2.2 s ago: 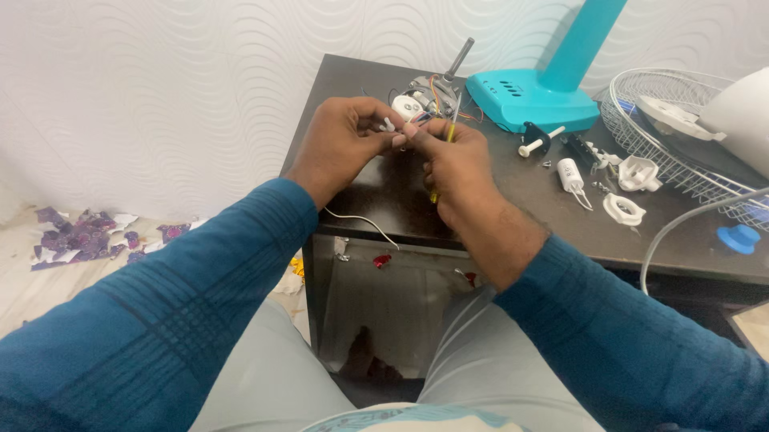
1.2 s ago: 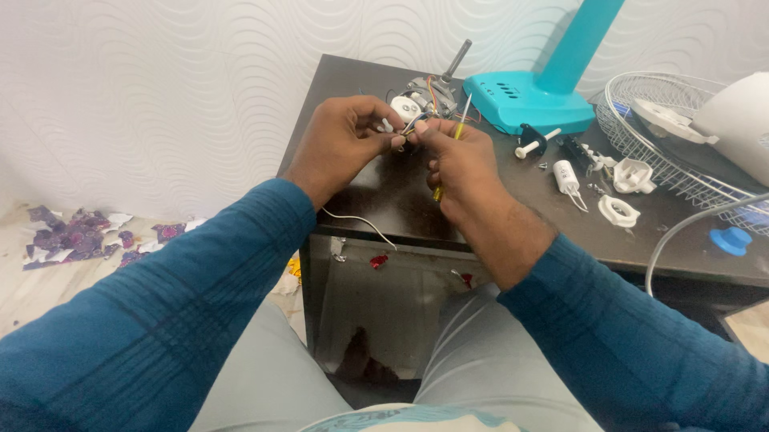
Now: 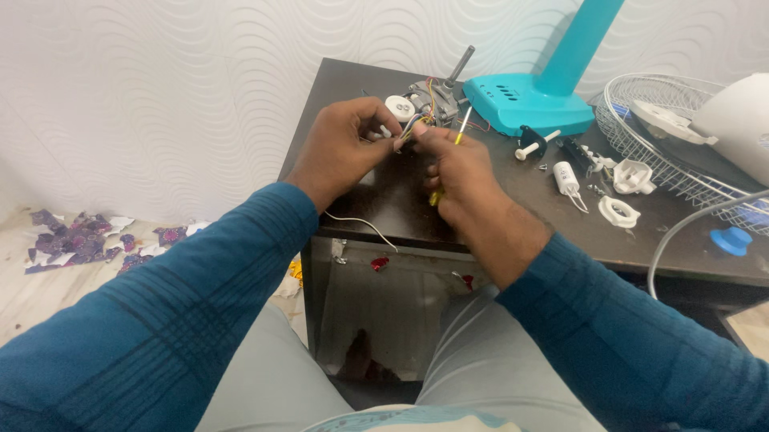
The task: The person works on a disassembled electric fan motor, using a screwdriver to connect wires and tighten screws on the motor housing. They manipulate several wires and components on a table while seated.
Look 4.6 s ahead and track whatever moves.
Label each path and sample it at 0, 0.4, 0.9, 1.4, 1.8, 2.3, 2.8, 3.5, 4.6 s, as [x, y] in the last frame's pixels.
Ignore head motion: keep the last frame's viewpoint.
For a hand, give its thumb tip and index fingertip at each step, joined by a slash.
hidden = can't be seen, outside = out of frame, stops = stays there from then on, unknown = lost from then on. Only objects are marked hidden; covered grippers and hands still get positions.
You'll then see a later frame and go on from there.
yellow-handled screwdriver: [455, 144] [468, 113] [487, 132] [503, 141] [535, 133] [567, 155] [525, 179] [458, 149] [477, 141]
bundle of colored motor wires: [402, 136] [407, 127] [410, 123] [422, 145] [423, 142] [419, 134] [412, 133] [407, 142] [428, 133]
left hand: [403, 142]/[397, 136] [400, 138]/[394, 132] [392, 125]/[390, 119] [406, 154]/[405, 150] [402, 151]/[402, 149] [404, 144]/[397, 138] [401, 144]/[388, 135] [398, 142]/[394, 125] [388, 119]/[381, 115]
right hand: [420, 128]/[420, 135] [427, 94]/[435, 106] [469, 103]/[468, 107] [483, 105]/[472, 107] [529, 77]/[506, 73] [568, 104]/[550, 110] [493, 152]/[496, 191] [419, 149]/[425, 150] [445, 124]/[448, 130]

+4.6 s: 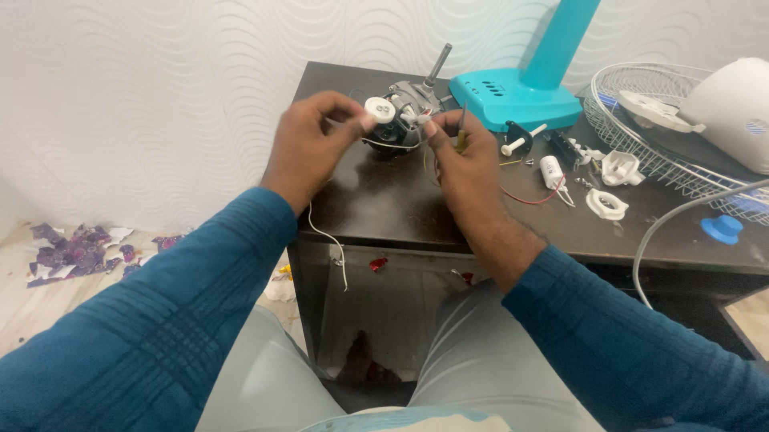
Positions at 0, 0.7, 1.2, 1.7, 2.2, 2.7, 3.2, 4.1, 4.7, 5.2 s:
yellow-handled screwdriver: [460, 139] [449, 143] [431, 153] [428, 156] [432, 148] [426, 151] [437, 149] [461, 155] [443, 143] [439, 130]
bundle of colored motor wires: [411, 134] [404, 131] [398, 133] [394, 134] [397, 139] [396, 138] [398, 140] [394, 133] stops
left hand: [369, 122]/[362, 119] [404, 138]/[392, 120] [380, 125]/[392, 141] [383, 129]/[394, 129] [400, 139]/[388, 160] [400, 143]/[389, 170] [402, 142]/[396, 170] [376, 127]/[388, 138] [373, 145]/[385, 138] [388, 143]/[392, 142]
right hand: [428, 125]/[431, 130] [412, 136]/[415, 137] [395, 155]/[408, 148] [399, 153]/[398, 142] [400, 146]/[399, 157] [396, 147]/[392, 161] [407, 154]/[403, 167] [412, 166]/[414, 160] [406, 144]/[414, 139] [406, 134]/[408, 137]

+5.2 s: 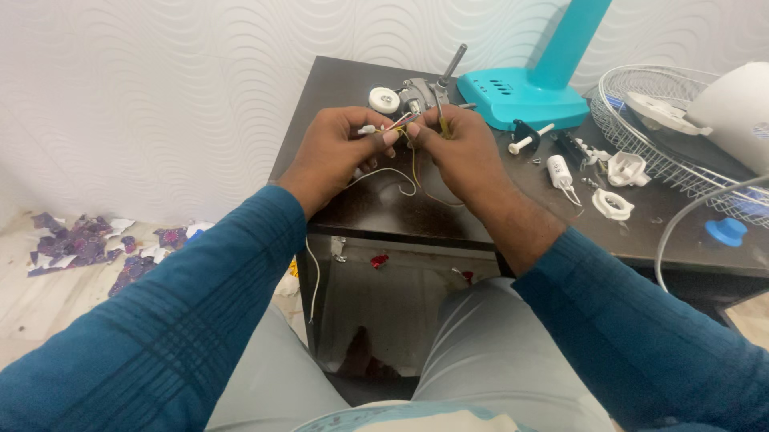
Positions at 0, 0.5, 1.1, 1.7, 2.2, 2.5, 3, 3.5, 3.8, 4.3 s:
yellow-handled screwdriver: [443, 125] [449, 133] [451, 124] [438, 113] [418, 112] [412, 117] [420, 121] [422, 127] [429, 124] [453, 128]
left hand: [392, 137]/[396, 136] [399, 144]/[404, 137] [382, 133]/[397, 132] [379, 132]/[391, 128] [384, 132]/[384, 130] [384, 132]/[382, 130] [384, 134]/[386, 122] [387, 142]/[389, 124] [387, 134]/[387, 125] [388, 138]/[387, 133]
right hand: [410, 128]/[412, 132] [414, 139]/[421, 139] [412, 129]/[417, 126] [401, 120]/[404, 97] [389, 131]/[402, 123] [383, 125]/[401, 120] [398, 139]/[411, 129] [399, 146]/[429, 142] [406, 154]/[419, 149] [424, 161]/[433, 161]

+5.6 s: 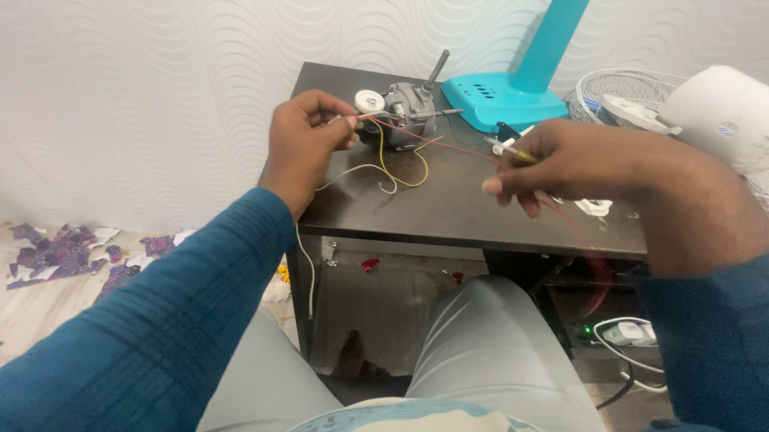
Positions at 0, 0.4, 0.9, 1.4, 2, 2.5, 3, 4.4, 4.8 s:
yellow-handled screwdriver: [521, 154] [509, 122] [402, 118] [397, 144] [396, 140] [392, 140] [391, 140] [397, 135] [409, 129]
gray metal fan motor: [402, 114] [398, 111] [393, 97] [400, 105] [401, 105] [399, 105] stops
bundle of colored motor wires: [377, 122] [375, 118] [374, 136] [377, 143] [372, 146] [372, 147] [373, 145] [376, 148] [374, 140]
left hand: [352, 120]/[353, 114] [362, 123]/[360, 115] [373, 134]/[371, 124] [373, 134]/[367, 142] [373, 135]/[364, 131] [375, 136]/[369, 135] [375, 136]/[371, 135] [370, 136]/[368, 140] [369, 121]/[364, 119]
right hand: [494, 191]/[517, 200] [483, 153]/[495, 144] [376, 132]/[385, 123] [382, 143]/[385, 134] [371, 139]/[391, 151] [374, 141]/[392, 148] [375, 141]/[390, 148] [382, 143]/[391, 152] [387, 126]/[386, 141]

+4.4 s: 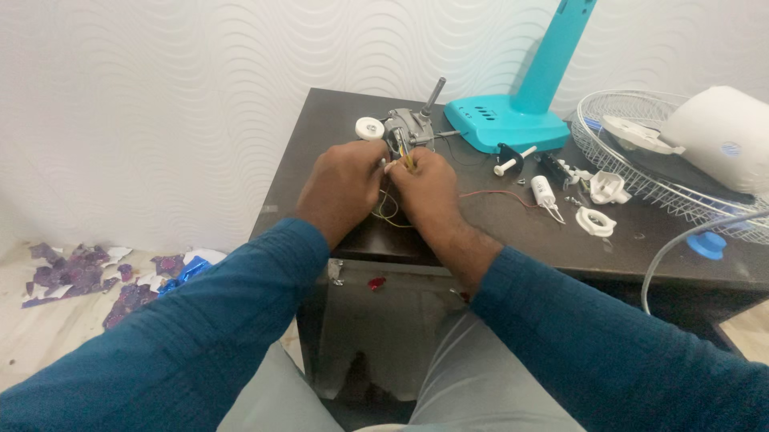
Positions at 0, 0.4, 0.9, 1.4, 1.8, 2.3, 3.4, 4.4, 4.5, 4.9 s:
yellow-handled screwdriver: [406, 158] [418, 153] [415, 180] [404, 184] [408, 181] [414, 170] [426, 173] [437, 175] stops
gray metal fan motor: [405, 130] [405, 127] [399, 128] [399, 128] [400, 126] [398, 123] [390, 128] stops
bundle of colored motor wires: [386, 172] [384, 164] [378, 166] [370, 162] [376, 154] [375, 161] [388, 180] [396, 178] stops
left hand: [381, 161]/[379, 165] [379, 147]/[375, 146] [383, 150]/[375, 160] [376, 144]/[369, 159] [373, 138]/[371, 154] [372, 142]/[369, 155] [389, 166]/[404, 158] [404, 160]/[407, 176] stops
right hand: [392, 166]/[401, 174] [396, 151]/[395, 165] [389, 151]/[387, 165] [381, 139]/[380, 152] [388, 132]/[395, 161] [408, 124]/[387, 134] [417, 131]/[418, 155] [425, 130]/[433, 156] stops

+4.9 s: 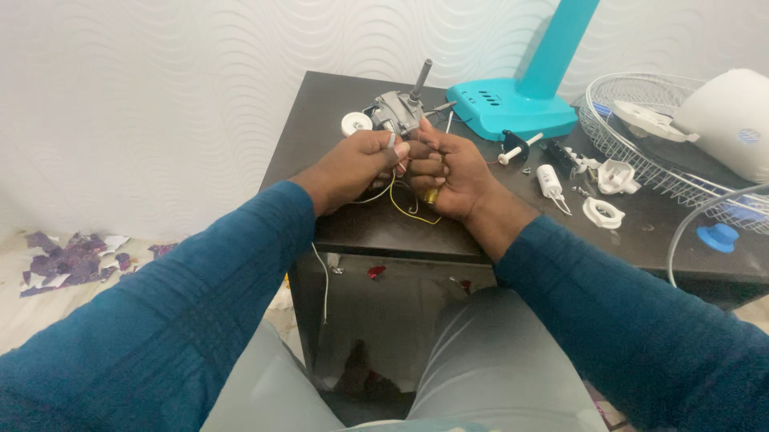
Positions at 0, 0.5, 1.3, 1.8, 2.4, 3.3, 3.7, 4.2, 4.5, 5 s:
left hand: [406, 146]/[406, 166] [407, 154]/[399, 176] [396, 153]/[403, 146] [385, 166]/[397, 150] [401, 172]/[401, 163] [402, 179]/[400, 164] [398, 153]/[400, 160] [396, 150]/[389, 172] [407, 148]/[402, 178] [414, 148]/[402, 176]
right hand: [427, 120]/[434, 143] [426, 125]/[430, 145] [441, 122]/[435, 145] [441, 123]/[433, 144] [442, 122]/[434, 144] [437, 124]/[434, 152] [444, 123]/[435, 150] [443, 115]/[435, 138] [439, 114]/[429, 139] [435, 113]/[430, 138]

